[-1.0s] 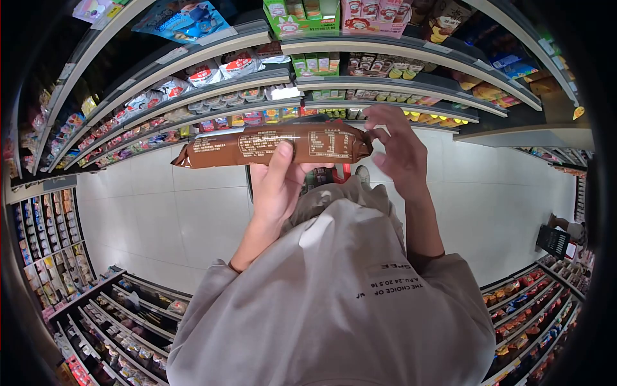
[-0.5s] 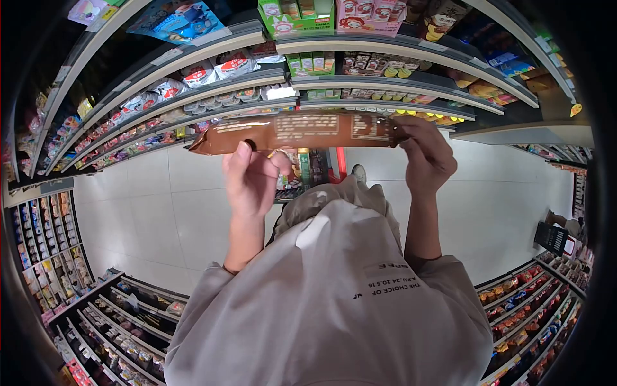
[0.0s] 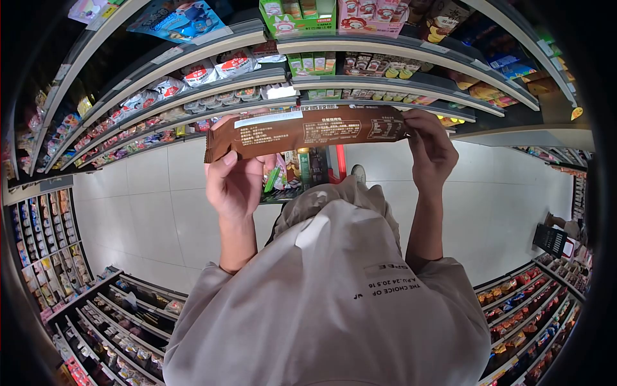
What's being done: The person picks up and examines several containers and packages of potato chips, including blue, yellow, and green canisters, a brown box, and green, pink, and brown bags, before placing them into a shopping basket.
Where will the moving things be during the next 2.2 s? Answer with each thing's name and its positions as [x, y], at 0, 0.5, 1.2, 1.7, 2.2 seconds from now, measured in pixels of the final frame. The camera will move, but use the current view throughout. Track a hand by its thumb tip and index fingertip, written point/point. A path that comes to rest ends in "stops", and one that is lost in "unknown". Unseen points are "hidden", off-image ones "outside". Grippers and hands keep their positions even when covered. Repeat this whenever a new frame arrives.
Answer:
long brown snack package: [307, 130] [317, 130] [277, 141] [273, 166] [269, 177]
left hand: [222, 150]/[234, 111] [222, 131]/[251, 105] [235, 152]/[246, 149] [264, 172]/[266, 167] [267, 187]/[270, 185]
right hand: [413, 131]/[410, 121] [409, 124]/[413, 115] [374, 139]/[371, 134] [358, 156]/[356, 154] [339, 107]/[342, 93]

